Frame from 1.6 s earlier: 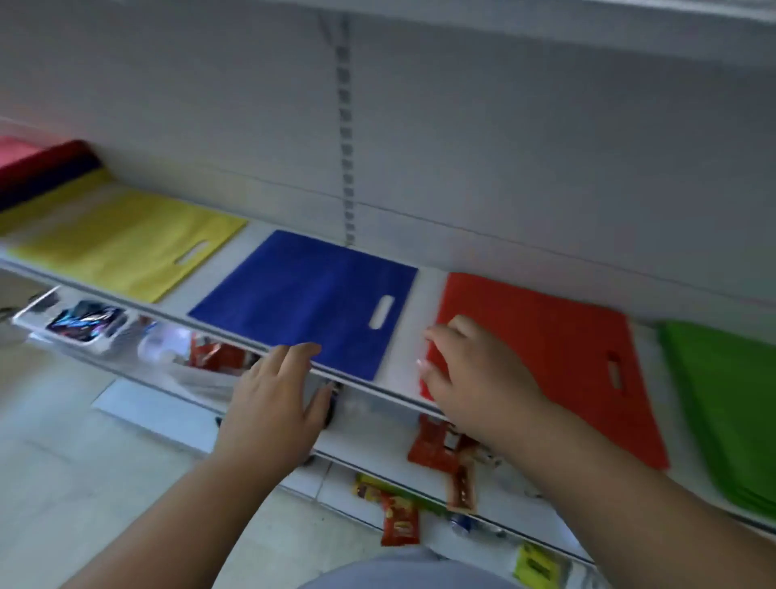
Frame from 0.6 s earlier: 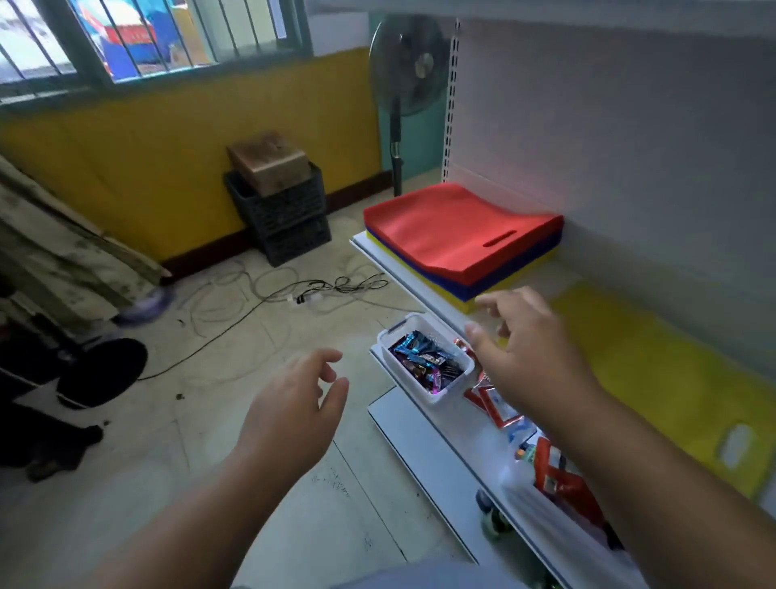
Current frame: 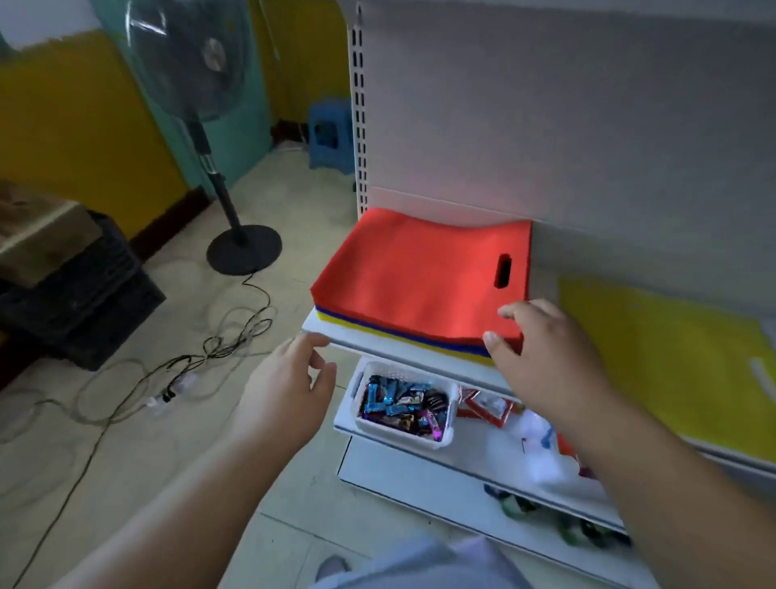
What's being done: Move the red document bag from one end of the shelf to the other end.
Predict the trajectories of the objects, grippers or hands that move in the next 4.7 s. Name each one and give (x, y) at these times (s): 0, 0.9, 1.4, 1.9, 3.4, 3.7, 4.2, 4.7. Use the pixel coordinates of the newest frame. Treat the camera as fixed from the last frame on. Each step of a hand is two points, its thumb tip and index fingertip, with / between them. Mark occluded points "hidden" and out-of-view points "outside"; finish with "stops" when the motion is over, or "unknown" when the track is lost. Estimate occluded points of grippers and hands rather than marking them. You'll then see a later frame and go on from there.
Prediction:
red document bags: (424, 276) (394, 291) (419, 303) outside outside outside outside outside
left hand: (327, 361)/(326, 339) (281, 276)/(289, 264) (298, 281)/(319, 270) (690, 401)/outside outside outside outside outside
right hand: (488, 332)/(499, 311) (442, 344)/(463, 338) (466, 354)/(475, 321) outside outside outside outside outside

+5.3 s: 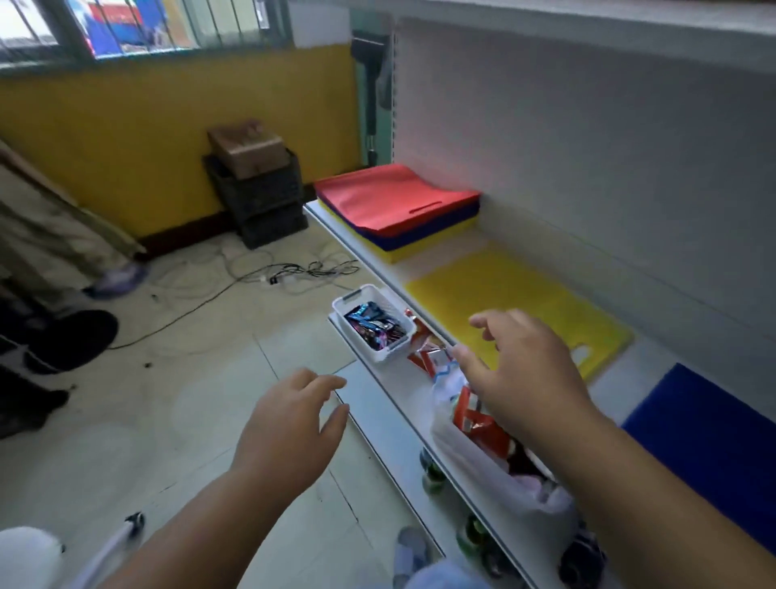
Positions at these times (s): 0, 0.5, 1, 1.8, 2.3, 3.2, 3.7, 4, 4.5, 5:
red document bags: (394, 198) (394, 198) (394, 198) (386, 206) (372, 213) (431, 265) (681, 515) outside outside outside
left hand: (345, 404)/(346, 380) (286, 267)/(290, 257) (294, 199)/(303, 193) (321, 174)/(336, 165) (307, 174)/(314, 167) (332, 194)/(337, 182) (535, 344)/(554, 345) outside outside outside
right hand: (459, 344)/(469, 320) (365, 217)/(377, 211) (377, 209)/(401, 209) (345, 194)/(394, 205) (340, 218)/(362, 216) (363, 286)/(382, 252) outside unknown

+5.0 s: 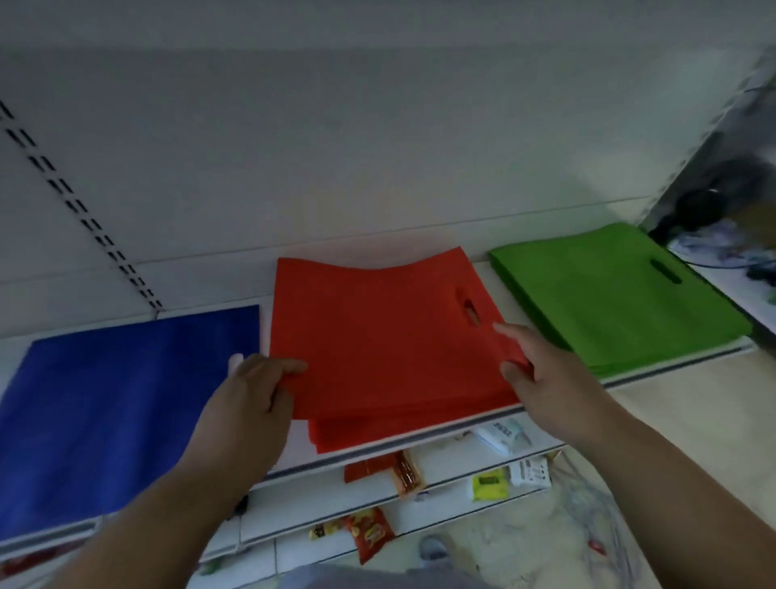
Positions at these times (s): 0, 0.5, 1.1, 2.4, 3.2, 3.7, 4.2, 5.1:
red document bags: (388, 338) (392, 350) (424, 291) stops
left hand: (281, 378)/(308, 362) (338, 405)/(334, 375) outside outside outside outside outside outside
right hand: (497, 362)/(488, 319) (509, 360)/(509, 358) (5, 531)/(24, 472) outside outside outside outside unknown

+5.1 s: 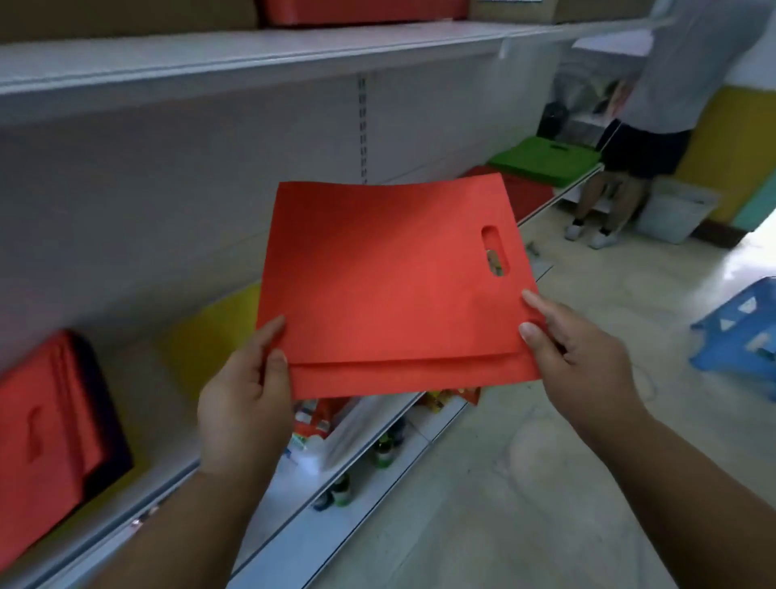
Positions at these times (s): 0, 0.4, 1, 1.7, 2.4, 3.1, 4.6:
red document bags: (398, 287) (514, 214) (529, 173) (506, 188) (514, 193) stops
red document bags: (36, 437) (36, 437) (36, 437) (36, 437) (36, 437) (36, 437) outside
left hand: (274, 351)/(280, 315) (431, 234)/(433, 214) (489, 186)/(486, 175) (503, 211)/(488, 204) (516, 244)/(503, 235) (338, 501)/(312, 500) outside
right hand: (524, 328)/(523, 292) (601, 241)/(604, 217) (583, 171)/(576, 160) (542, 185)/(529, 182) (518, 194)/(504, 188) (317, 348)/(283, 330) outside/(12, 503)

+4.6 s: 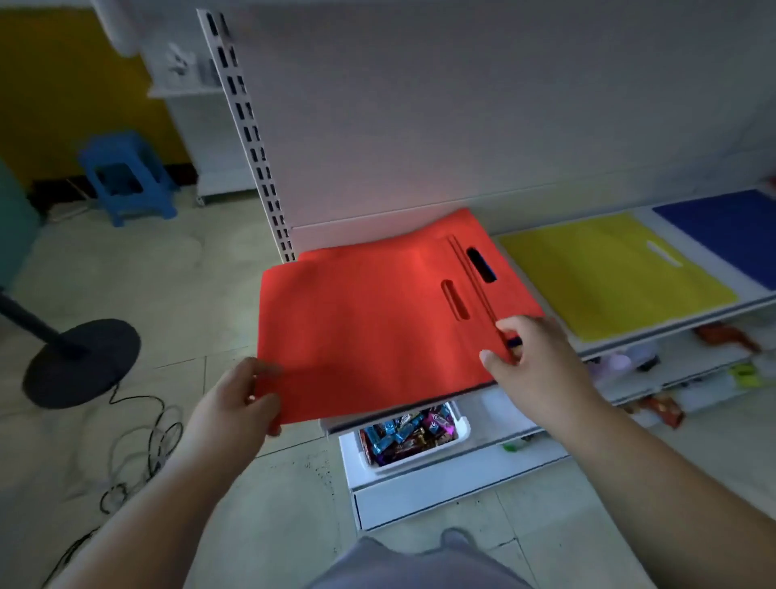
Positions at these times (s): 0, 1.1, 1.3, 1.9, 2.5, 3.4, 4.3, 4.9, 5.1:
red document bags: (376, 330) (690, 296) (760, 294) outside outside (773, 233) hidden hidden hidden
left hand: (273, 404)/(286, 378) (683, 338)/(708, 297) outside outside outside outside outside (694, 502)/(652, 496) (520, 475)/(489, 466)
right hand: (481, 350)/(491, 324) outside outside outside outside outside outside (690, 303)/(636, 284) (589, 301)/(567, 280)

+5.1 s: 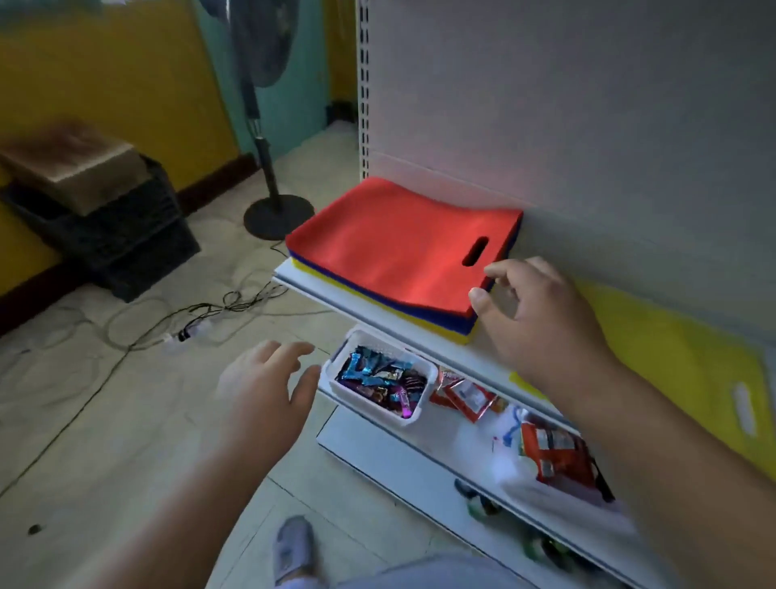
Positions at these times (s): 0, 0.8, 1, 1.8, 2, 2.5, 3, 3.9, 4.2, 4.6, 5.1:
red document bags: (400, 247) (379, 230) (354, 228) (423, 249) (548, 334) outside outside outside outside outside outside
left hand: (313, 364)/(312, 351) (292, 239)/(302, 227) (270, 213)/(270, 218) (293, 212)/(313, 197) (381, 262)/(405, 247) outside outside outside outside outside outside
right hand: (474, 291)/(486, 273) (420, 286)/(449, 288) (381, 294)/(408, 298) (433, 336)/(475, 300) (590, 503)/(655, 465) unknown

